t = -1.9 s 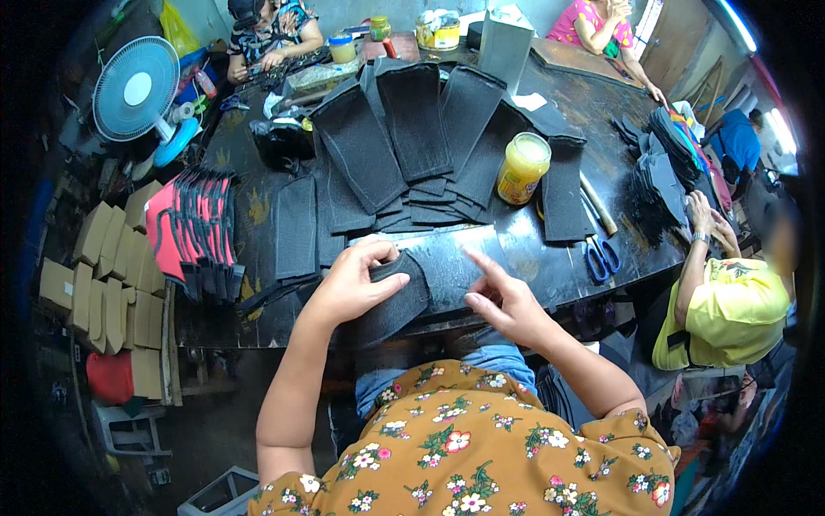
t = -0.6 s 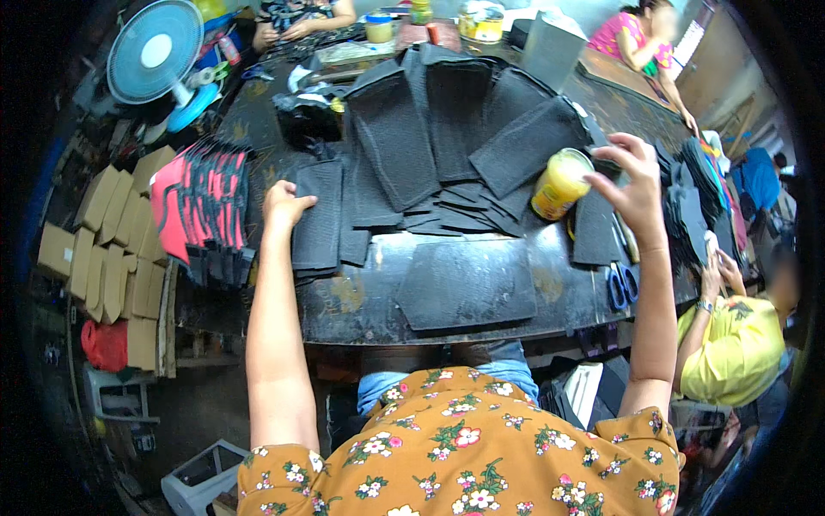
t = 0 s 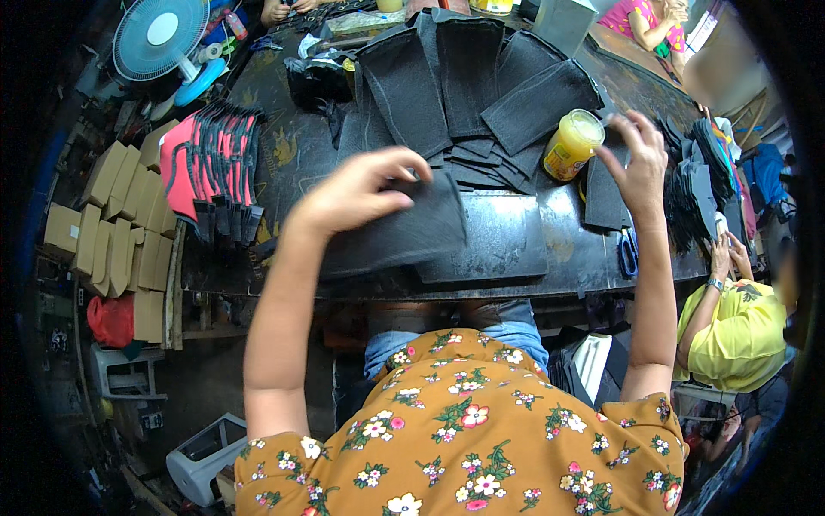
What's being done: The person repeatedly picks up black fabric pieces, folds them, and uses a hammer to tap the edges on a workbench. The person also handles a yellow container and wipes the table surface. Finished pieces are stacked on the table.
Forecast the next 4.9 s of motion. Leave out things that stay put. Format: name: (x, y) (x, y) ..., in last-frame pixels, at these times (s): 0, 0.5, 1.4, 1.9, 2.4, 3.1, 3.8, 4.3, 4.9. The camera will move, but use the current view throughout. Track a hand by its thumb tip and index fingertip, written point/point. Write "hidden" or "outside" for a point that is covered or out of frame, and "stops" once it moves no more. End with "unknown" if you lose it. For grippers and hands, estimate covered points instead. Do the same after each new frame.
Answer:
black stitched fabric piece: (384, 230) (394, 243) (396, 242) (386, 151) (407, 237) (406, 239) (404, 242) (406, 240) (439, 253)
left hand: (410, 205)/(429, 179) (442, 243)/(433, 214) (441, 243)/(430, 216) (396, 179)/(409, 169) (445, 217)/(437, 198) (450, 227)/(445, 212) (449, 225)/(444, 213) (449, 223)/(444, 199) (462, 223)/(449, 215)
right hand: (602, 144)/(617, 133) (478, 213)/(458, 202) (493, 274)/(470, 259) (579, 154)/(600, 127) (592, 152)/(612, 148) (494, 227)/(478, 213) (499, 287)/(476, 270) (498, 272)/(480, 259) (531, 234)/(534, 195)

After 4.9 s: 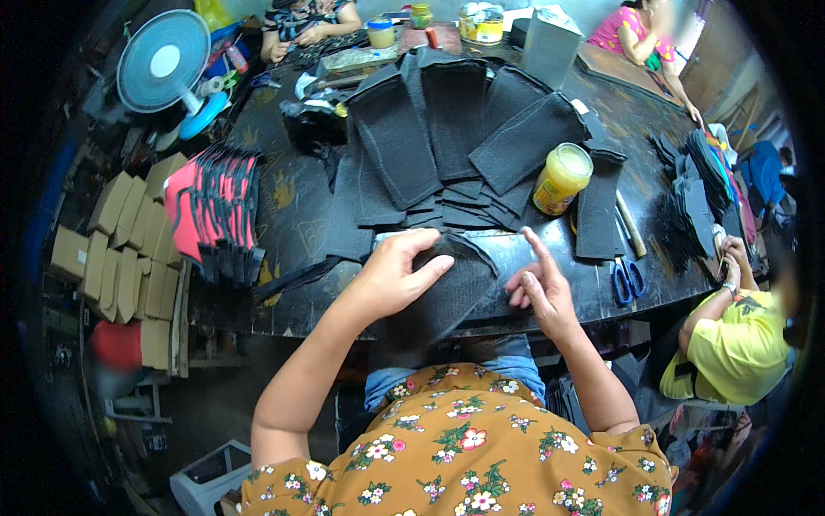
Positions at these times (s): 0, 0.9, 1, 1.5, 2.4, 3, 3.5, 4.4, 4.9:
black stitched fabric piece: (432, 294) (635, 226) (644, 193) (607, 218) stops
black stitched fabric piece: (346, 219) (346, 219) (346, 219) (354, 221) (296, 193) (398, 278) (398, 280) (395, 267) (396, 275)
left hand: (451, 268)/(439, 260) (516, 352)/(538, 313) (516, 336)/(535, 311) (349, 181)/(332, 169) (267, 159)/(273, 143) (439, 262)/(431, 235) (440, 262)/(431, 237) (433, 283)/(432, 272) (437, 259)/(428, 243)
right hand: (521, 272)/(523, 233) (651, 180)/(684, 138) (661, 143)/(684, 108) (641, 130)/(654, 100) (593, 190)/(600, 171) (478, 259)/(459, 250) (483, 294)/(460, 281) (567, 184)/(581, 163) (522, 252)/(508, 242)

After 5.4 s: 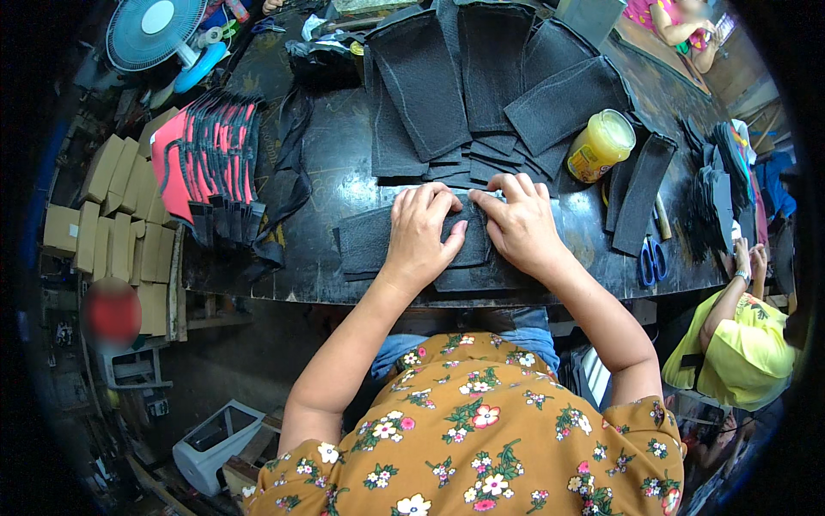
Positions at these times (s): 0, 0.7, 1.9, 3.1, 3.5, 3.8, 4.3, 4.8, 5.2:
black stitched fabric piece: (412, 236) (410, 240) (524, 239) (543, 80) stops
yellow glue jar: (599, 146) (599, 146) (599, 146) (599, 146) (599, 146) (603, 144) (593, 159) (594, 168) (587, 174)
yellow jar lid: hidden hidden hidden hidden hidden hidden (638, 199) (609, 155) (603, 160)
left hand: (461, 225)/(453, 209) (461, 224)/(453, 210) (528, 264)/(542, 225) (583, 218)/(589, 210) (582, 165)/(563, 100) (602, 176)/(582, 101) (593, 191)/(584, 122) (595, 201)/(588, 136) (596, 208)/(592, 154)
right hand: (493, 220)/(477, 199) (504, 274)/(482, 259) (575, 189)/(593, 134) (619, 231)/(652, 190) (604, 219)/(635, 173) (598, 213)/(624, 165) (659, 199)/(682, 158) (613, 127)/(625, 89) (592, 160)/(584, 110)

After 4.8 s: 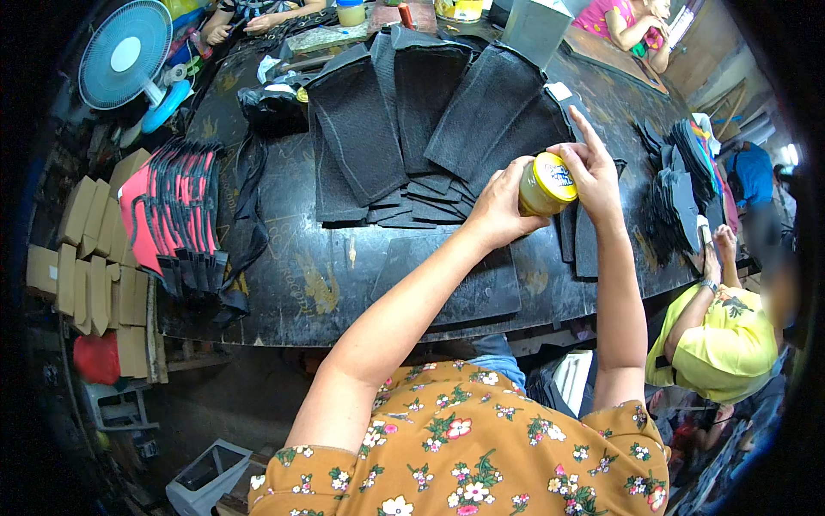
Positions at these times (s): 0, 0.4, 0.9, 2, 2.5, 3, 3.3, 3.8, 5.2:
yellow glue jar: (540, 192) (534, 198) (540, 199) (523, 251) (408, 230) (353, 219) (258, 167) (276, 139) (276, 139)
yellow jar lid: (556, 177) (544, 186) (547, 182) (554, 222) (445, 213) (357, 198) (247, 149) (264, 119) (264, 119)
left hand: (545, 224)/(534, 161) (547, 231)/(540, 177) (559, 218)/(538, 179) (549, 283)/(539, 214) (447, 253)/(415, 188) (385, 242)/(335, 186) (292, 158)/(246, 150) (308, 185)/(267, 169) (344, 257)/(334, 228)
right hand: (558, 149)/(570, 108) (536, 187)/(524, 137) (536, 175)/(543, 133) (532, 234)/(517, 170) (465, 256)/(469, 199) (403, 315)/(377, 261) (537, 277)/(541, 200) (424, 350)/(425, 277) (428, 290)/(458, 223)

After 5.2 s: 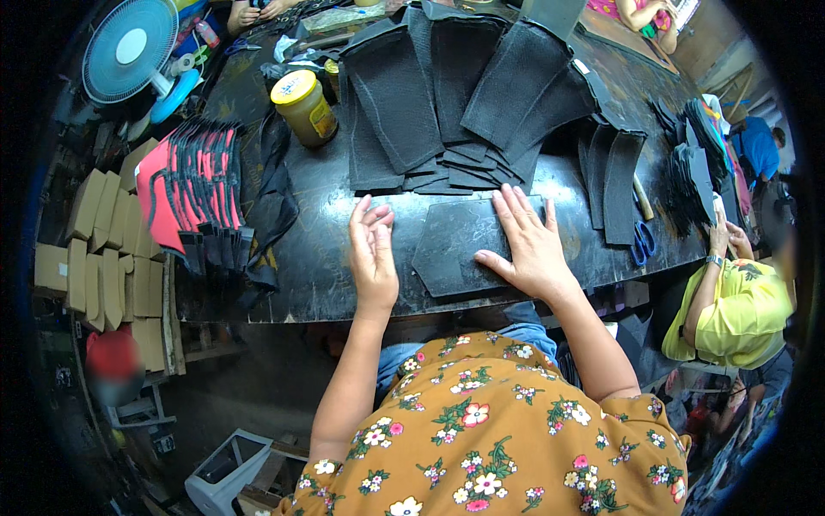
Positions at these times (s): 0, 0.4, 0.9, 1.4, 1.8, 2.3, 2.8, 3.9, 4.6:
left hand: (380, 226)/(369, 197) (385, 225)/(372, 197) (427, 247)/(420, 210) (427, 248)/(428, 214) (427, 247)/(429, 216) (425, 246)/(421, 208) (417, 245)/(403, 201) (415, 247)/(398, 204) (384, 234)/(361, 200)
right hand: (465, 258)/(492, 191) (477, 254)/(498, 192) (482, 279)/(513, 215) (477, 306)/(503, 232) (485, 286)/(515, 212) (480, 341)/(499, 263) (463, 321)/(460, 239) (491, 357)/(481, 289) (425, 310)/(425, 234)

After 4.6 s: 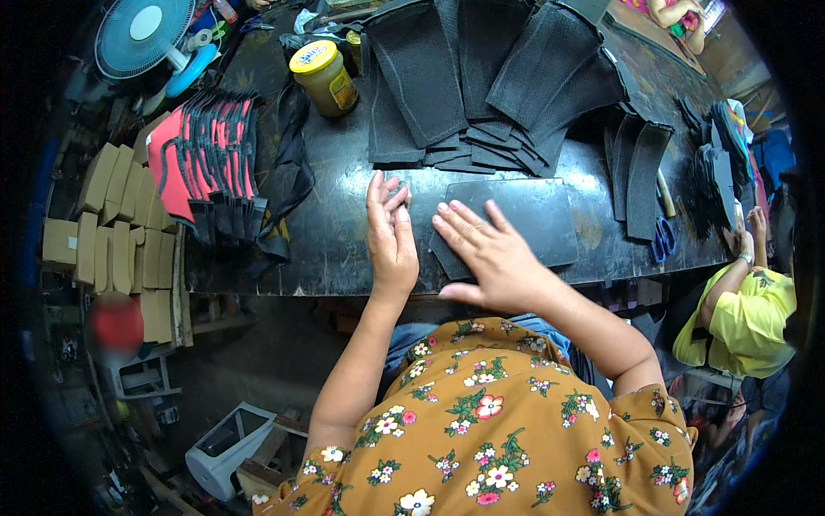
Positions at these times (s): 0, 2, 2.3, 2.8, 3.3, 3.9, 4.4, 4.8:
left hand: (401, 209)/(379, 173) (405, 215)/(391, 179) (400, 207)/(383, 174) (344, 206)/(346, 175) (389, 238)/(378, 202) (394, 239)/(380, 203) (396, 240)/(388, 205) (412, 244)/(408, 212)
right hand: (440, 290)/(444, 212) (511, 278)/(541, 208) (467, 335)/(458, 251) (444, 264)/(448, 199) (530, 267)/(551, 208) (506, 267)/(524, 198) (468, 299)/(478, 291) (495, 259)/(509, 281)

